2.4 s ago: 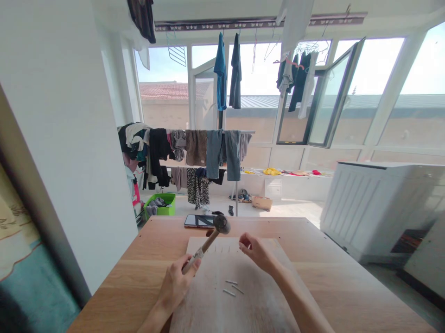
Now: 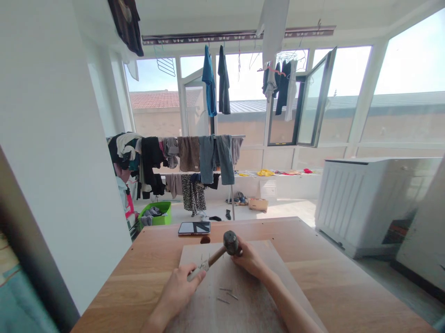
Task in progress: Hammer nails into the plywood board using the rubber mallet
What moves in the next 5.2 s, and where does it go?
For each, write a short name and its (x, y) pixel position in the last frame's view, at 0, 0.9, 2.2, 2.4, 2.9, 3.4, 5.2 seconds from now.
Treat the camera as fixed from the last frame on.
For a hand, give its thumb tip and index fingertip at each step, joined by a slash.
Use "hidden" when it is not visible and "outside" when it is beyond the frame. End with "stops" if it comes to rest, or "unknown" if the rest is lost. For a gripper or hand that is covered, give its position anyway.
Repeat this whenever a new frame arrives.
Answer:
rubber mallet: (218, 254) (211, 250) (205, 246) (199, 242) (199, 245) (197, 244) (225, 255)
metal nail: (226, 290) (217, 287) (224, 262) (238, 253) (242, 250) (240, 254) hidden
left hand: (203, 271)/(200, 281) (200, 269)/(199, 273) (197, 263)/(195, 275) (192, 260)/(192, 273) (192, 262)/(191, 276) (190, 261)/(191, 274) (212, 265)/(204, 277)
right hand: (236, 258)/(230, 247) (226, 296)/(218, 290) (234, 269)/(227, 271) (240, 253)/(238, 256) (244, 250)/(241, 252) (244, 255)/(241, 257) unknown

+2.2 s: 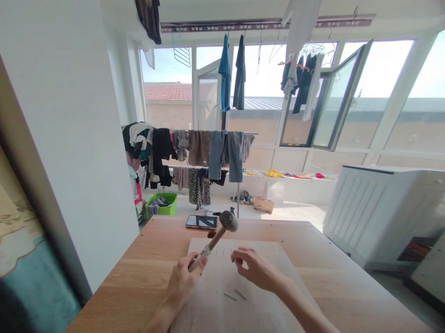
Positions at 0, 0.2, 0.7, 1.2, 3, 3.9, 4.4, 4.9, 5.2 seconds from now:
rubber mallet: (215, 240) (209, 235) (209, 239) (207, 237) (234, 251) (229, 244) stops
metal nail: (233, 258) (246, 251) (251, 248) (249, 252) hidden (249, 253) stops
metal nail: (241, 294) (241, 294) (241, 294) (241, 294) (241, 294) (236, 289) (253, 246) (257, 252) (258, 253)
left hand: (207, 256)/(203, 267) (202, 252)/(200, 264) (202, 254)/(199, 267) (200, 253)/(199, 265) (221, 259)/(212, 270) stops
right hand: (242, 266)/(235, 267) (249, 251)/(247, 253) (253, 249)/(249, 250) (252, 254)/(250, 255) unknown

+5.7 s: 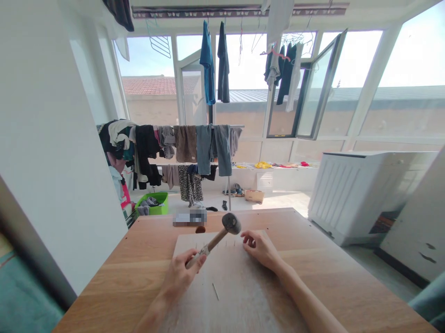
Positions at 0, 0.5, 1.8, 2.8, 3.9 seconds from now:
rubber mallet: (216, 240) (229, 241) (214, 230) (214, 233) (243, 239)
metal nail: (216, 291) (216, 291) hidden (252, 240) hidden
left hand: (206, 255)/(201, 265) (214, 253)/(208, 263) (205, 247)/(201, 262) (206, 249)/(203, 263) (228, 250)/(224, 261)
right hand: (246, 244)/(241, 240) (246, 245)/(242, 234) (210, 303)/(203, 281) (253, 239)/(250, 239) (254, 242)/(252, 237)

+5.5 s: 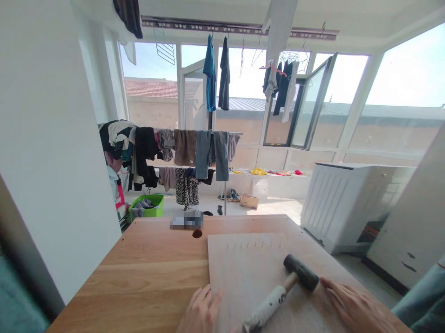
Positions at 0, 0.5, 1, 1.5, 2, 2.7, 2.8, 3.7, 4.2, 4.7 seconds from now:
plywood board: (268, 280) (303, 282) (261, 287) (224, 286) stops
metal nail: (254, 244) (254, 244) (254, 244) (254, 244) (254, 244) (254, 244) (254, 244) (254, 244) (254, 244) (222, 245)
metal nail: (263, 243) (263, 243) (263, 243) (263, 243) (263, 243) (263, 243) (263, 243) (263, 243) (232, 244) hidden
metal nail: (271, 242) (271, 242) (271, 242) (271, 242) (271, 242) (271, 242) (271, 242) (237, 242) hidden hidden
metal nail: (280, 243) (280, 243) (280, 243) (280, 243) (280, 243) (248, 248) (248, 248) hidden hidden hidden
metal nail: (248, 245) (248, 245) (248, 245) (248, 245) (248, 245) (248, 245) (248, 245) (248, 245) (215, 247) hidden
metal nail: (241, 246) (241, 246) (241, 246) (241, 246) (241, 246) (241, 246) (241, 246) (209, 248) hidden hidden
metal nail: (234, 247) (234, 247) (234, 247) (234, 247) (234, 247) (201, 249) (201, 249) hidden hidden hidden
metal nail: (227, 247) (227, 247) (227, 247) (227, 247) (195, 251) hidden hidden hidden hidden hidden
left hand: (224, 331)/(223, 292) outside/(266, 299) outside/(210, 318) (177, 291)/(179, 289) (195, 252)/(195, 248) (201, 247)/(201, 250) (202, 247)/(202, 250) (209, 247)/(210, 250) (214, 244)/(214, 250) (220, 244)/(221, 248)
right hand: (332, 293)/(320, 282) (365, 297)/(353, 286) (321, 308)/(311, 288) (265, 281)/(263, 265) (271, 277)/(265, 258) (251, 249)/(245, 248) (253, 250)/(245, 248) (239, 245)/(235, 248) (233, 245)/(230, 248) (227, 248)/(223, 252)

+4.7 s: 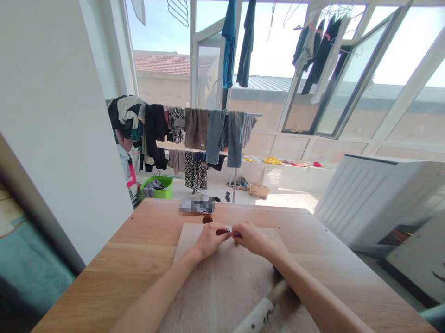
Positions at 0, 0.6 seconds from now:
left hand: (232, 234)/(232, 239) (229, 249)/(231, 256)
right hand: (239, 239)/(234, 242) (234, 248)/(231, 248)

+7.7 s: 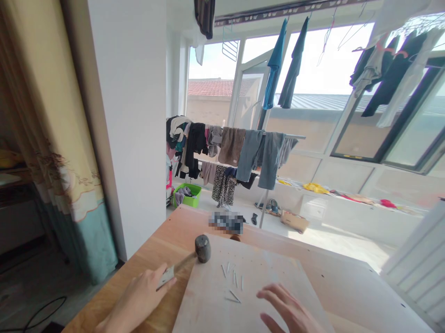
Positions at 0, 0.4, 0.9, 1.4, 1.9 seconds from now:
left hand: (171, 278)/(169, 272) (166, 282)/(169, 275) (168, 281)/(169, 275) (166, 281)/(167, 273) (166, 284)/(167, 284)
right hand: (265, 313)/(257, 302) (223, 266)/(217, 260) (227, 240)/(223, 239) (226, 246)/(223, 245) (224, 252)/(218, 241)

